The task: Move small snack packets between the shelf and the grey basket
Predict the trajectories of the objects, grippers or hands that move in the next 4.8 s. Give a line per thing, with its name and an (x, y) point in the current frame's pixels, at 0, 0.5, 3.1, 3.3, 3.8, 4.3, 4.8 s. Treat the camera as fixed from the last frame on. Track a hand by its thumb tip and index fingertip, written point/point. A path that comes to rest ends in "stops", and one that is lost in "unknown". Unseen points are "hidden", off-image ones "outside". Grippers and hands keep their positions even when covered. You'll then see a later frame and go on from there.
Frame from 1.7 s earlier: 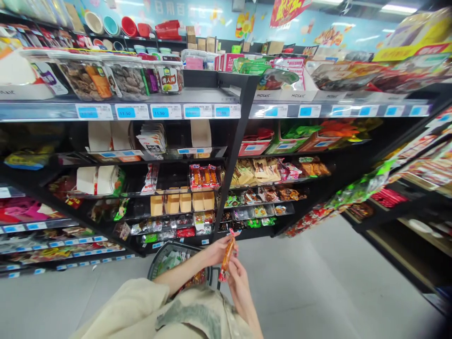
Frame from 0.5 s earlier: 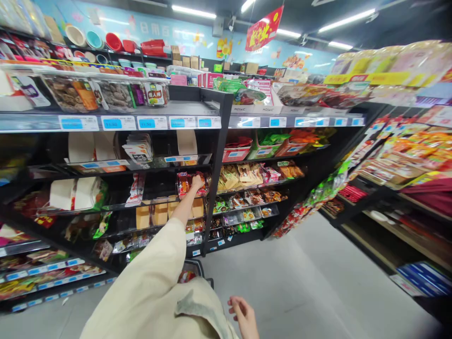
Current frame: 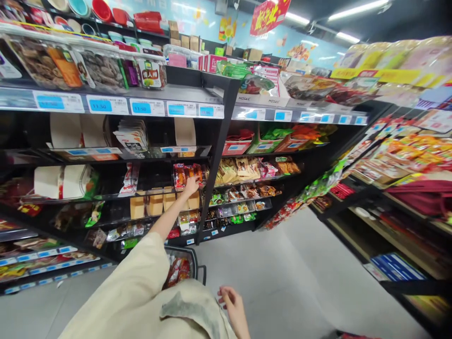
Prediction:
orange sausage snack in red-ended wrapper: hidden hidden (171, 286) (174, 281) (155, 286) (131, 283) (120, 276)
left hand: (197, 180)/(201, 178) (190, 294)/(191, 286) outside/(124, 334) outside/(126, 336) (140, 323)/(139, 318) unknown
right hand: (223, 289)/(219, 292) (204, 299)/(204, 299) (171, 287)/(174, 282) (176, 287)/(176, 286) (162, 282)/(164, 286) (144, 277)/(153, 275) (125, 257)/(129, 261)

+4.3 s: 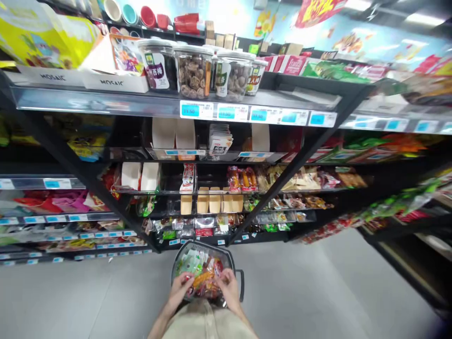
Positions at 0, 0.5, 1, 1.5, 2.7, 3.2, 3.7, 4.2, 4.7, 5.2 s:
orange sausage snack in red-ended wrapper: (203, 279) (196, 271) (188, 265) (186, 271) (187, 266) (189, 264) (180, 259) (181, 254) (228, 223) (244, 177)
right hand: (216, 276)/(220, 275) (202, 254)/(202, 258) (194, 250)/(195, 253) (193, 254)/(194, 259) (178, 276)/(182, 257) (179, 274)/(184, 258) (172, 279)/(176, 270) (181, 268)/(181, 274) (226, 232)/(228, 229) (241, 181)/(243, 180)

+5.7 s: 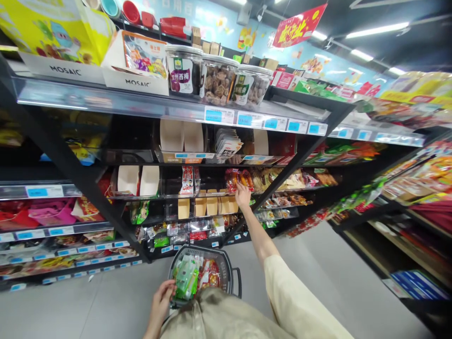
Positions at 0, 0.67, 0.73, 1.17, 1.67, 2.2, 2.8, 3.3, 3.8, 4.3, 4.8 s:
green and white snack packet: hidden hidden hidden hidden (194, 265) (194, 267) (196, 265) (225, 293) (219, 271) (202, 266) (197, 269)
right hand: (239, 190)/(237, 183) (230, 249)/(228, 244) (229, 257)/(227, 253) unknown

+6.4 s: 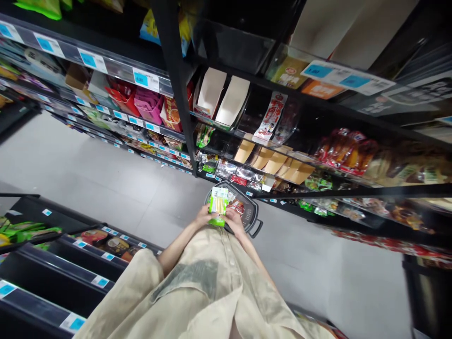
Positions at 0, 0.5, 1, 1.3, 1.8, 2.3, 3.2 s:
green and white snack packet: (218, 205) (215, 213) (208, 206) (204, 198) (206, 179) (213, 169) (213, 169)
left hand: (221, 215)/(219, 207) (218, 222)/(217, 213) (213, 210)/(208, 207) (208, 199)/(203, 199) (207, 183)/(205, 180) unknown
right hand: (219, 216)/(222, 211) (215, 219)/(218, 224) (222, 223)/(221, 224) (230, 238)/(228, 238) (219, 233)/(215, 236) (222, 234)/(219, 238) (230, 245)/(231, 244)

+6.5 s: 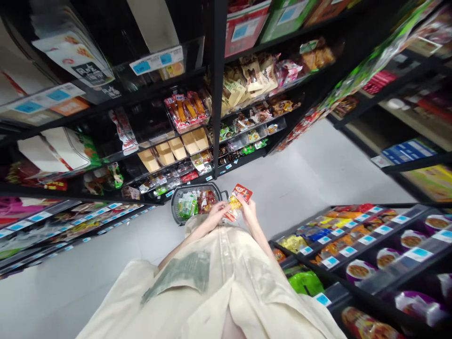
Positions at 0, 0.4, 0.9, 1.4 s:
red and yellow snack packet: (237, 202) (229, 201) (227, 204) (223, 209)
left hand: (232, 206)/(230, 205) (226, 213)/(227, 212) (229, 217)/(234, 223) (223, 207)/(225, 210)
right hand: (237, 195)/(235, 194) (227, 208)/(227, 199) (228, 207)/(228, 203) (225, 207)/(225, 201)

